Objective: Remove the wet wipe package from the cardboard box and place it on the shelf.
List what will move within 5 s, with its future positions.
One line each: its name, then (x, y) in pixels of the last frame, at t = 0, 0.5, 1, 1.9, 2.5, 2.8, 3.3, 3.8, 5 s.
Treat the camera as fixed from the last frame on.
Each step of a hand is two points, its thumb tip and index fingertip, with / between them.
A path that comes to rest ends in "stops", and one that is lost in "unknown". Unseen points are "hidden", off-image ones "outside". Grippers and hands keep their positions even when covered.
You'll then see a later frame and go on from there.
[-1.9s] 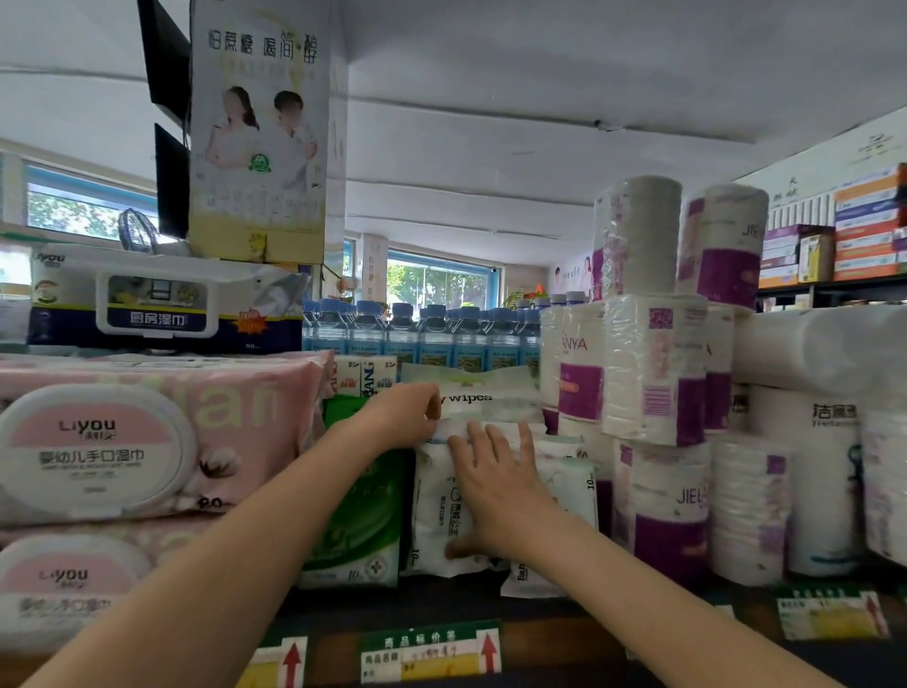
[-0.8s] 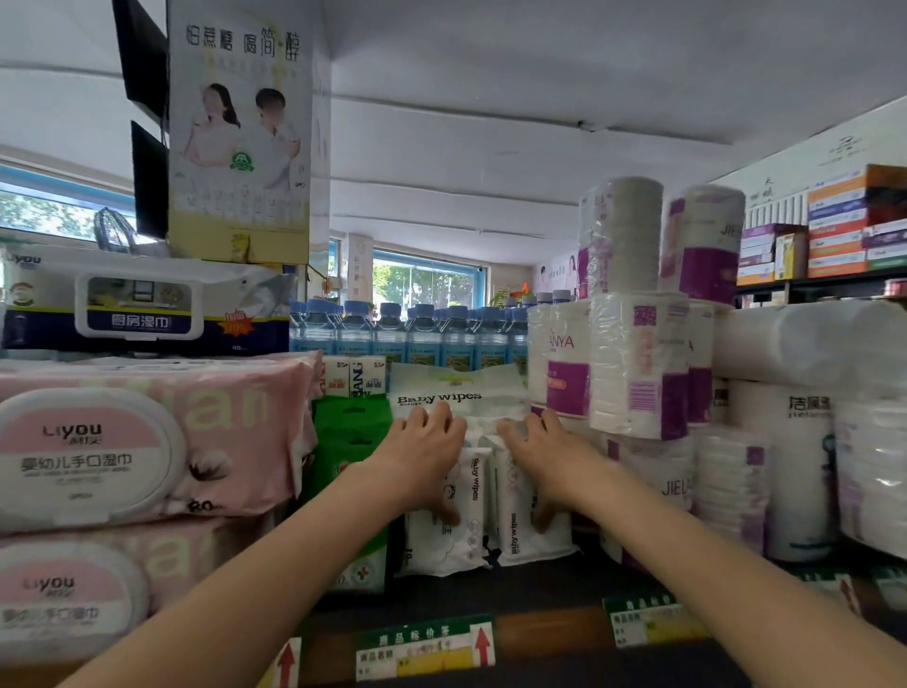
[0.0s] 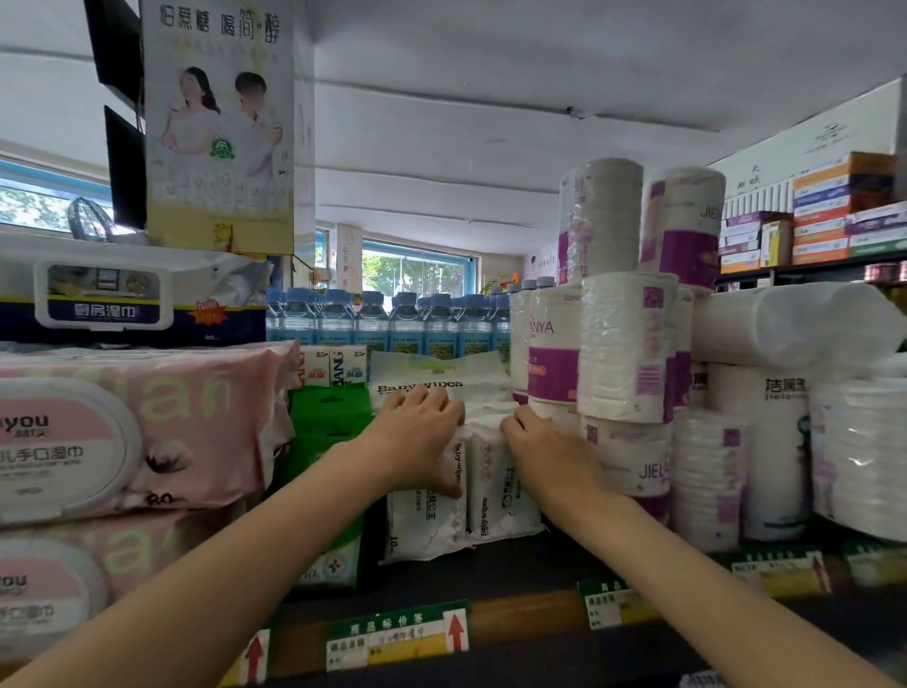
green wipes pack: (330, 461) (330, 461) (301, 508) (324, 457) (337, 443) (336, 450) (331, 457) (335, 458) (317, 490)
left hand: (468, 484)/(467, 410) (459, 492)/(468, 413) (358, 461)/(365, 429) (336, 458)/(335, 411) (333, 424)/(321, 414) (344, 428)/(340, 392) (318, 499)/(330, 463) (346, 487)/(351, 463) (373, 444)/(383, 384)
right hand: (513, 441)/(495, 422) (502, 422)/(484, 413) (375, 454)/(370, 421) (336, 402)/(335, 383) (343, 395)/(358, 389) (347, 399)/(342, 393) (345, 418)/(334, 414) (370, 357)/(368, 357) (372, 420)/(396, 343)

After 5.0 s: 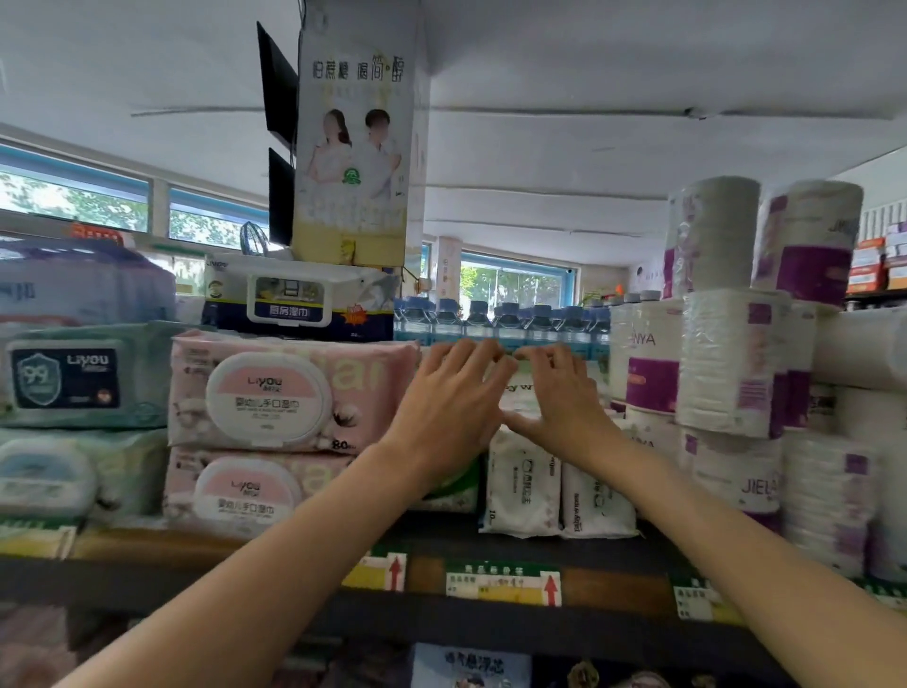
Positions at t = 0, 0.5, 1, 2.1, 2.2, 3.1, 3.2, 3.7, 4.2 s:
pink Liyou wipes pack: (286, 393) (319, 395) (322, 395) (332, 396) stops
teal Liyou 99% wipes pack: (82, 376) (82, 376) (82, 376) (82, 376) (82, 376) (66, 378) (59, 377) (70, 374) (79, 374)
left hand: (490, 427)/(501, 379) (232, 396)/(235, 343) (185, 433)/(178, 414) (77, 384)/(88, 294) (39, 396)/(62, 294) (3, 389)/(11, 299) (28, 401)/(18, 302) (92, 409)/(86, 304) (94, 431)/(98, 342)
right hand: (489, 408)/(511, 346) (368, 329)/(385, 323) (298, 384)/(393, 365) (117, 398)/(125, 290) (117, 412)/(95, 311) (133, 446)/(143, 350) (129, 449)/(146, 353) (129, 436)/(125, 319) (111, 417)/(81, 301)

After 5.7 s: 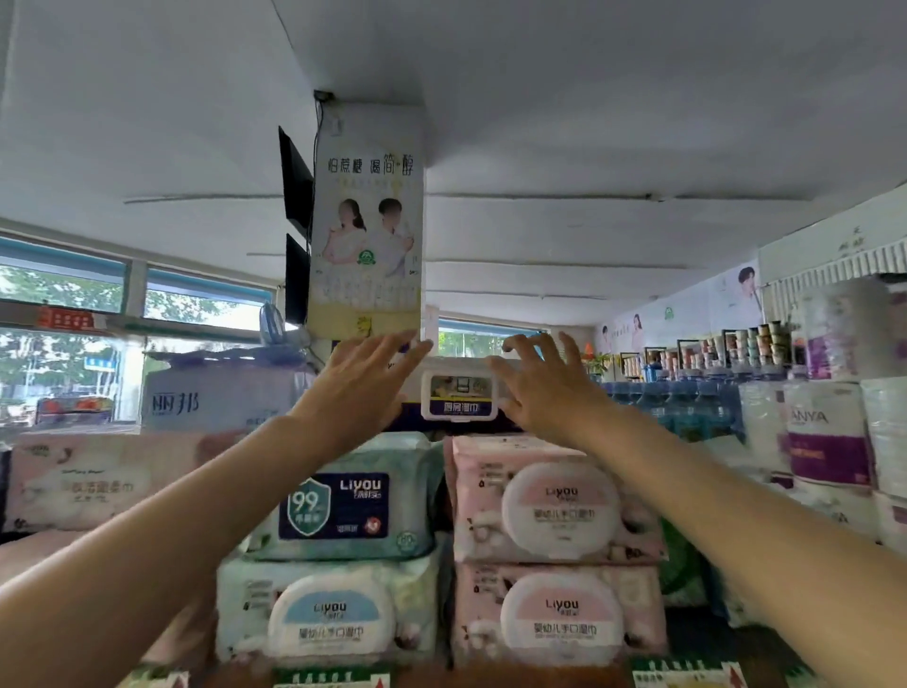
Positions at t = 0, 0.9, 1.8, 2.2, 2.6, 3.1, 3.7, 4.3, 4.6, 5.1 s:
white and navy kitchen wipes pack: (456, 396) (454, 403) (432, 385) (435, 404) (438, 403) (423, 397) (421, 399) (411, 397) (419, 400) (419, 400)
left hand: (386, 420)/(409, 351) (405, 416)/(412, 355) (400, 415)/(410, 346) (380, 430)/(414, 355) (368, 425)/(405, 352) (355, 421)/(391, 347) (371, 408)/(397, 362) (427, 433)/(433, 407) (412, 561)/(443, 446) (408, 562)/(429, 441)
right hand: (496, 396)/(483, 348) (498, 404)/(481, 366) (437, 410)/(416, 340) (450, 430)/(422, 356) (490, 408)/(486, 372) (477, 401)/(472, 371) (496, 388)/(477, 363) (506, 398)/(483, 408) (496, 550)/(469, 436) (513, 550)/(468, 462)

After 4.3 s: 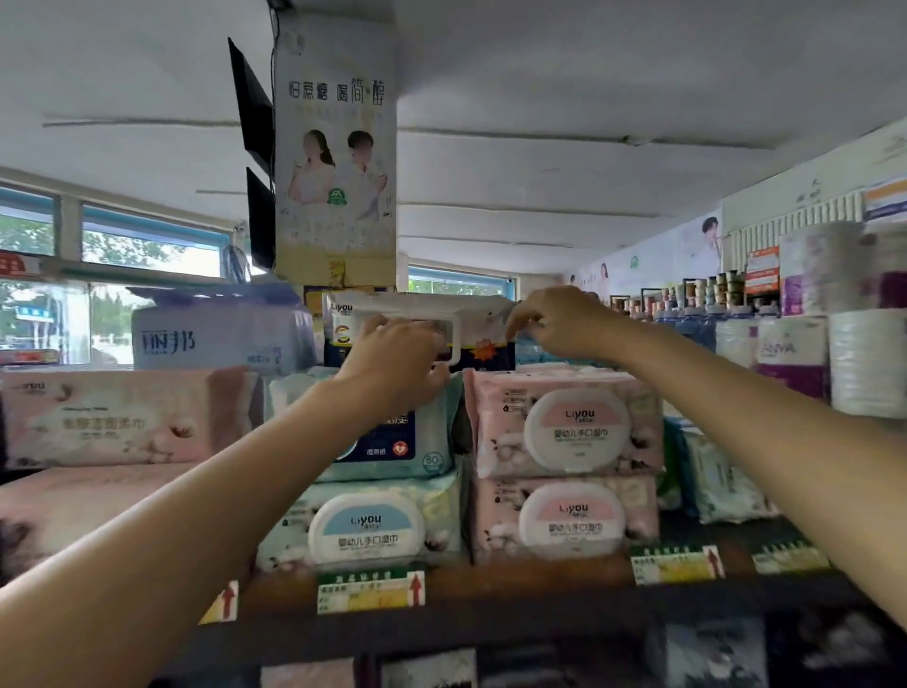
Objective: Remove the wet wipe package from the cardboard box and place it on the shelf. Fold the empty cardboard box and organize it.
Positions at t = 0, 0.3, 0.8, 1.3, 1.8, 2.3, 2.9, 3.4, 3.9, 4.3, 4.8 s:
pink Liyou wipes pack: (567, 423) (567, 423) (570, 421) (594, 438) (617, 476) hidden hidden hidden hidden hidden hidden
left hand: (450, 360)/(450, 337) (438, 474)/(463, 372) (432, 476)/(449, 368) (568, 531)/(583, 455) outside unknown
right hand: (523, 327)/(498, 337) (518, 460)/(493, 360) (528, 462)/(492, 384) (634, 477)/(616, 436) unknown

